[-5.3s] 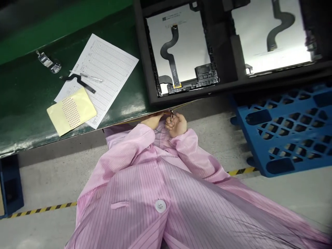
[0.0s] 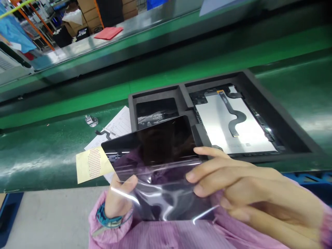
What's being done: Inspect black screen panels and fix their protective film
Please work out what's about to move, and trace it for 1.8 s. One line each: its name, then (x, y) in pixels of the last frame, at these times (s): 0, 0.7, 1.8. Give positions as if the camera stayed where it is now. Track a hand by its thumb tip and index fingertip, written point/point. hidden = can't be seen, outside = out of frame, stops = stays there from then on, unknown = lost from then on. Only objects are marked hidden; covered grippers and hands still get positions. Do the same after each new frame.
clear protective film: (169, 192) (160, 177) (165, 168)
left hand: (137, 175)/(136, 175) (139, 179)/(137, 170) (138, 174)/(137, 167)
right hand: (221, 201)/(229, 211) (196, 153)/(202, 156) (175, 143)/(189, 121)

